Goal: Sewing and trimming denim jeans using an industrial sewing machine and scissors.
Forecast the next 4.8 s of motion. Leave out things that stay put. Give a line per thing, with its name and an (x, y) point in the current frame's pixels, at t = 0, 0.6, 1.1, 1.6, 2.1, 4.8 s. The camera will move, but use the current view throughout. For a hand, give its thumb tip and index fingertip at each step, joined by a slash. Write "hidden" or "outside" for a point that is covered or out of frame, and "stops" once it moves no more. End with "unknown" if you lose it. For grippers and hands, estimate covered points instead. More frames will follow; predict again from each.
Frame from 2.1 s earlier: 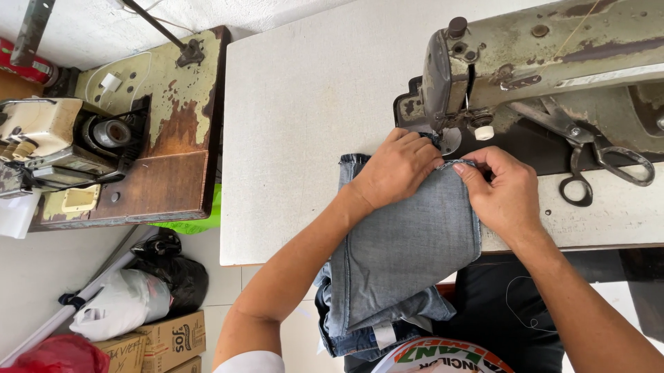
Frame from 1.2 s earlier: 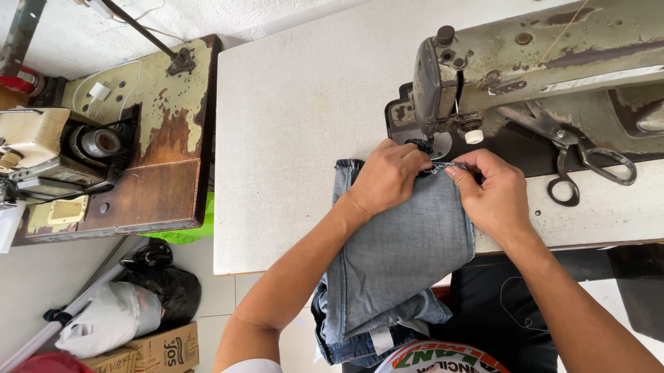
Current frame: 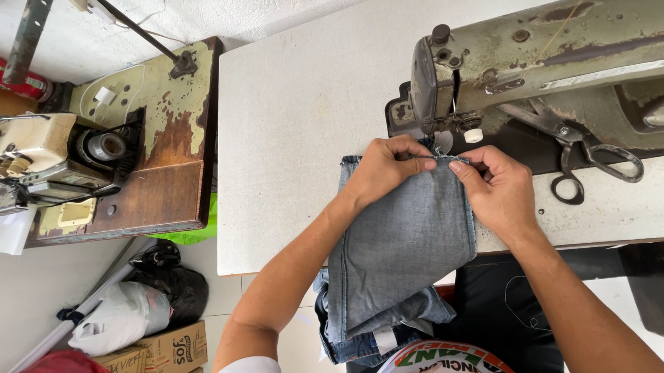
blue denim jeans: (397, 252) (395, 252) (392, 256) (395, 255) (394, 254) (407, 243)
left hand: (436, 166)/(434, 157) (422, 157)/(419, 149) (415, 153)/(415, 147) (425, 155)/(417, 158) (422, 160)/(419, 135) (449, 181)/(427, 143)
right hand: (456, 161)/(460, 160) (455, 157)/(461, 165) (424, 201)/(428, 169) stops

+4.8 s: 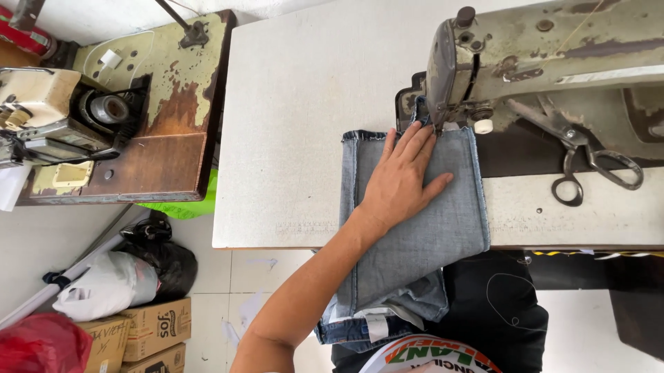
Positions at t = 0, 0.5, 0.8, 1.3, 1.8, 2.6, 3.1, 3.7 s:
blue denim jeans: (405, 233) (401, 236) (397, 249) (400, 255) (404, 245) stops
left hand: (452, 176)/(434, 136) (457, 213)/(425, 163) (455, 218)/(423, 166) (463, 220)/(424, 166) (472, 232)/(428, 163) (470, 227)/(425, 159) stops

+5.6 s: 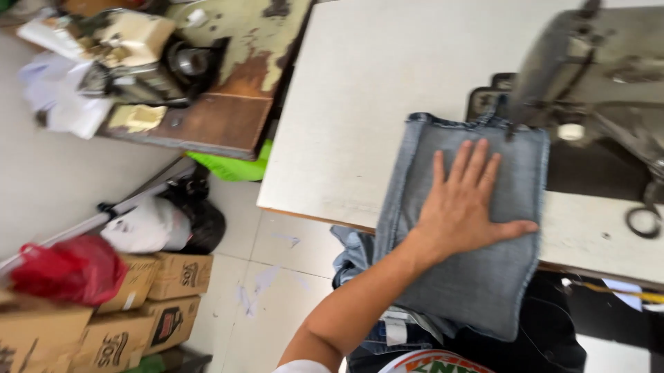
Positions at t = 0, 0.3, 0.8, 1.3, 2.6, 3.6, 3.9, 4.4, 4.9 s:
blue denim jeans: (456, 230) (456, 233) (458, 230) (456, 233) (455, 243) (457, 218) (460, 215) (462, 223) (450, 224)
left hand: (533, 228)/(495, 153) (534, 230)/(498, 154) (534, 235)/(498, 158) (536, 237)/(499, 160) (398, 209)/(395, 207) (460, 196)/(444, 147) (462, 189)/(447, 140) (415, 194)/(414, 180) (363, 257)/(376, 250)

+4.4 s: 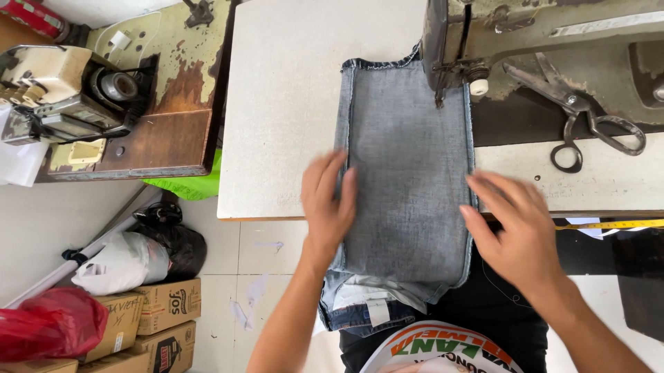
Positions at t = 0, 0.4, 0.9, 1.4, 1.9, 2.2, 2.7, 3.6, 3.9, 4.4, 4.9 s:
blue denim jeans: (399, 192) (398, 195) (397, 202) (398, 189) (396, 165) (394, 156) (390, 153) (385, 147) (385, 148) (385, 160) (387, 177)
left hand: (351, 173)/(347, 160) (322, 245)/(336, 236) (320, 234)/(321, 253) (334, 167)/(333, 172) (330, 136)/(330, 141) (331, 122)/(330, 128) (331, 105)/(330, 111) (330, 77)/(332, 84) (330, 68)/(333, 74) (326, 129)/(317, 133) (322, 148)/(320, 144)
right hand: (468, 207)/(469, 187) (462, 272)/(480, 298) (463, 283)/(465, 290) (459, 232)/(460, 212) (444, 214)/(454, 195) (440, 205)/(451, 185) (438, 198)/(450, 179) (436, 189)/(447, 170) (444, 173)/(451, 159) (475, 102)/(452, 115) (440, 228)/(447, 200)

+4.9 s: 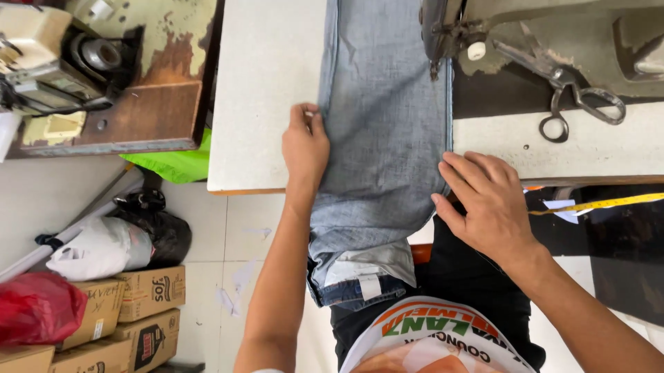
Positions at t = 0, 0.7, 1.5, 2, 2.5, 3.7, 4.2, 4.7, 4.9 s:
blue denim jeans: (382, 147) (379, 133) (374, 125) (372, 119) (371, 114) (377, 105) (379, 105) (329, 113) (317, 120)
large metal scissors: (562, 78) (562, 78) (562, 78) (562, 78) (562, 78) (562, 78) (562, 78) (554, 84) (554, 89)
left hand: (317, 119)/(315, 115) (315, 85)/(318, 80) (314, 54)/(318, 51) (311, 44)/(316, 40) (309, 28)/(314, 25) (310, 12)/(315, 9) (312, 15)/(316, 11) (262, 73)/(262, 68) (247, 103)/(247, 98)
right hand: (433, 195)/(441, 168) (427, 166)/(435, 147) (434, 150)/(432, 139) (427, 147)/(434, 131) (430, 138)/(432, 125) unknown

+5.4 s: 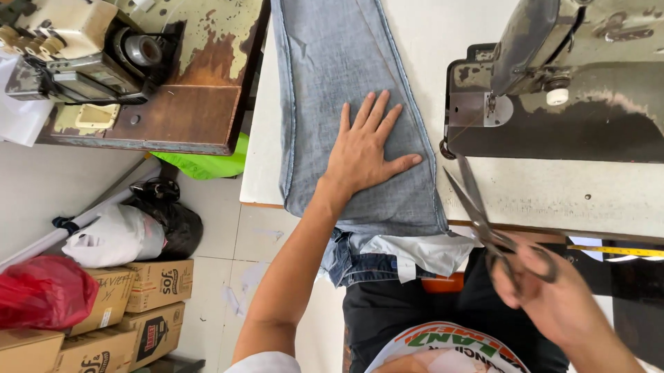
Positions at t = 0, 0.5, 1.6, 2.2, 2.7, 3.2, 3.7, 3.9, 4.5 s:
blue denim jeans: (358, 145) (364, 142) (365, 133) (360, 133) (367, 141) (365, 149) (371, 156) (368, 158) (373, 163)
large metal scissors: (488, 233) (515, 256) (466, 209) (459, 204) (459, 205) (456, 204) (455, 203) (453, 200) (436, 181)
left hand: (419, 160)/(400, 105) (452, 210)/(418, 146) (440, 191)/(409, 125) (444, 207)/(415, 144) (434, 197)/(406, 130) (425, 188)/(400, 122) (433, 205)/(406, 139) (418, 181)/(406, 130) (382, 102)/(372, 76)
right hand: (520, 249)/(483, 243) (510, 302)/(552, 314) (457, 252)/(501, 263) (453, 249)/(493, 261) (453, 248)/(494, 264) (451, 250)/(490, 265) (455, 250)/(493, 266) (452, 244)/(489, 260) (440, 216)/(480, 237)

